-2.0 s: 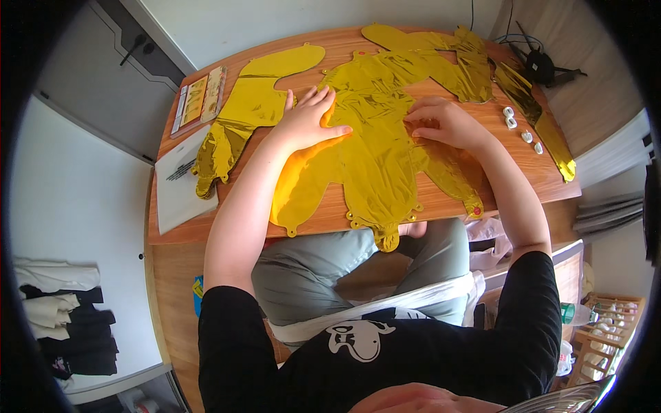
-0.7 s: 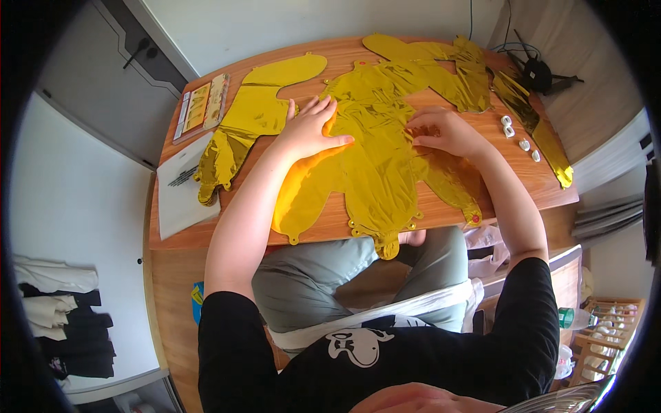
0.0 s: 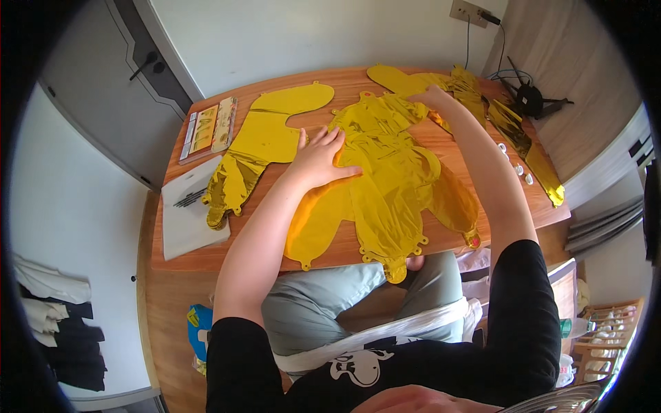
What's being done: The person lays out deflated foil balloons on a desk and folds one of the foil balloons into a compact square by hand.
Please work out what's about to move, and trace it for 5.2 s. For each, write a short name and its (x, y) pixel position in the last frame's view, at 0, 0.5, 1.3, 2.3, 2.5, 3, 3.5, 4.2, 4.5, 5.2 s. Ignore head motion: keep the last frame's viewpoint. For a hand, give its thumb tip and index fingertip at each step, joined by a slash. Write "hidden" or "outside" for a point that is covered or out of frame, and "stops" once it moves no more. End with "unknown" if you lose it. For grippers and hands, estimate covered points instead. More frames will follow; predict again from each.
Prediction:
right hand: (406, 100)/(423, 88) (409, 97)/(417, 93) (377, 94)/(375, 93) (372, 115)/(377, 108) (368, 118)/(374, 107) (365, 121)/(370, 101) (367, 114)/(376, 92) (467, 208)/(480, 183) (465, 203)/(467, 192) (399, 193)/(393, 184)

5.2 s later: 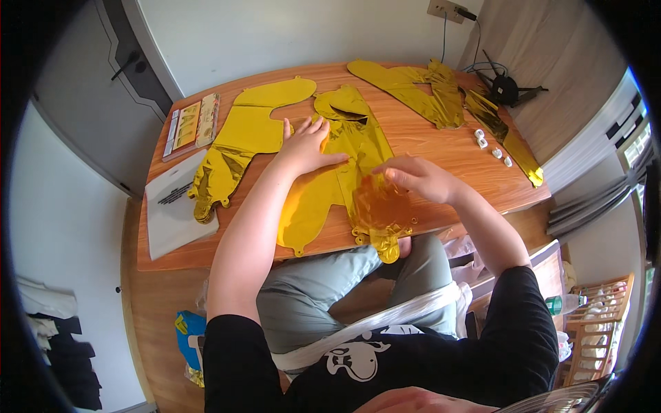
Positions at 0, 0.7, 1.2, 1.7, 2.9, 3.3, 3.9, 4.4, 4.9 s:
gold foil letter balloon: (360, 161) (358, 164) (353, 167) (353, 168) (338, 167) (333, 170) (340, 169) (339, 168) (340, 176)
right hand: (386, 176)/(379, 169) (375, 143)/(370, 128) (363, 151)/(367, 123) (355, 154)/(366, 122) (344, 156)/(360, 123) unknown

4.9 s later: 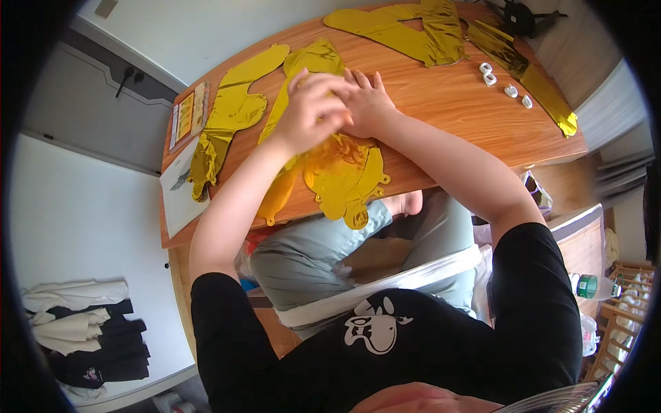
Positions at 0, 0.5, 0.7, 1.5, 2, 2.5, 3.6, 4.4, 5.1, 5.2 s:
left hand: (348, 114)/(350, 108) (364, 168)/(367, 148) (362, 169)/(367, 151) (305, 177)/(314, 163) (297, 171)/(320, 152) (332, 171)/(343, 154) (323, 172)/(326, 113) (320, 175)/(320, 113) (323, 183)/(321, 144) (324, 186)/(317, 155)

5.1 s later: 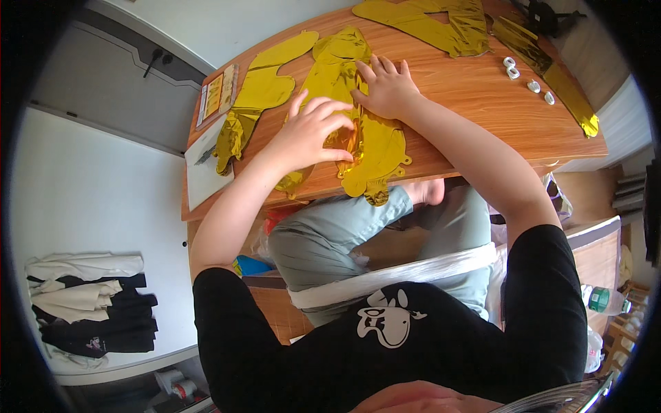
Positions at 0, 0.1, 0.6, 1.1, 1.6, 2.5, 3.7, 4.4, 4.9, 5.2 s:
gold foil letter balloon: (350, 115) (348, 115) (345, 114) (351, 113) (351, 114) hidden (343, 114) (358, 109) (362, 110) (364, 111)
left hand: (348, 161)/(347, 124) (348, 164)/(343, 134) (340, 162)/(344, 136) (347, 134)/(348, 112) (347, 162)/(354, 126) (333, 149)/(337, 122) (298, 162)/(294, 172) (322, 101)/(314, 81) (333, 114)/(330, 77) (335, 117)/(329, 78)

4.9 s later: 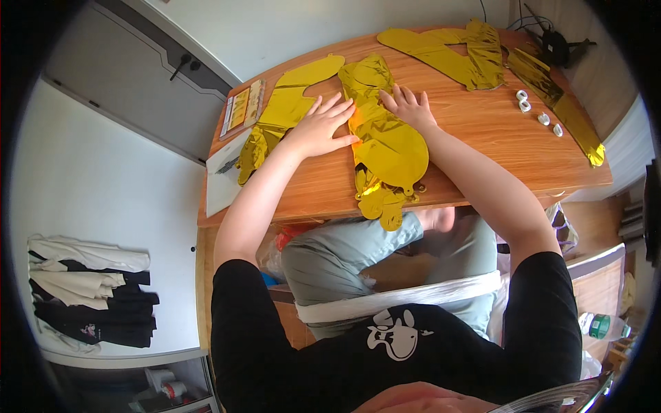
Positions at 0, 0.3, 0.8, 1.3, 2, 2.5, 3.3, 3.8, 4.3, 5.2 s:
left hand: (355, 139)/(353, 103) (356, 142)/(353, 104) (370, 137)/(366, 104) (374, 138)/(370, 106) (374, 142)/(373, 107) (376, 144)/(374, 108) (368, 128)/(370, 105) (351, 119)/(348, 97) (351, 119)/(351, 96) (349, 126)/(346, 89)
right hand: (389, 125)/(383, 89) (384, 130)/(383, 90) (390, 129)/(389, 94) (392, 124)/(388, 100) (395, 110)/(392, 101) (387, 119)/(377, 109) (378, 177)/(357, 168) (375, 180)/(354, 169) (376, 179)/(353, 168) (368, 190)/(352, 172)

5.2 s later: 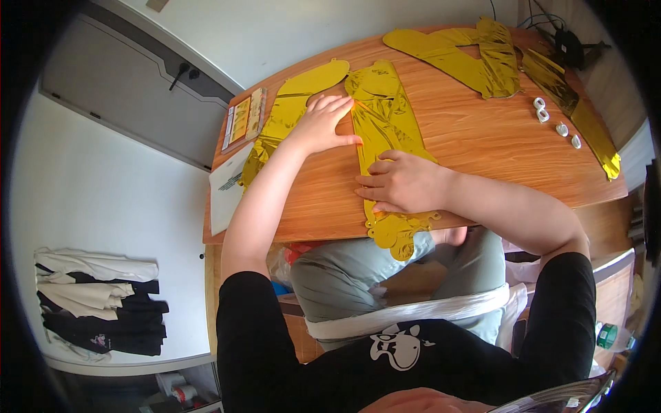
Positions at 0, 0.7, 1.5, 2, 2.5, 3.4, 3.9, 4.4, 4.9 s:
left hand: (356, 139)/(351, 98) (367, 136)/(365, 95) (393, 158)/(385, 121) (403, 172)/(394, 122) (409, 181)/(397, 122) (404, 167)/(399, 121) (405, 161)/(397, 120) unknown
right hand: (378, 211)/(361, 192) (375, 210)/(358, 191) (415, 139)/(410, 125) (415, 134)/(409, 121) (460, 186)/(432, 180) (412, 187)/(398, 171) (415, 202)/(401, 190) (424, 187)/(418, 170) (420, 211)/(413, 151)

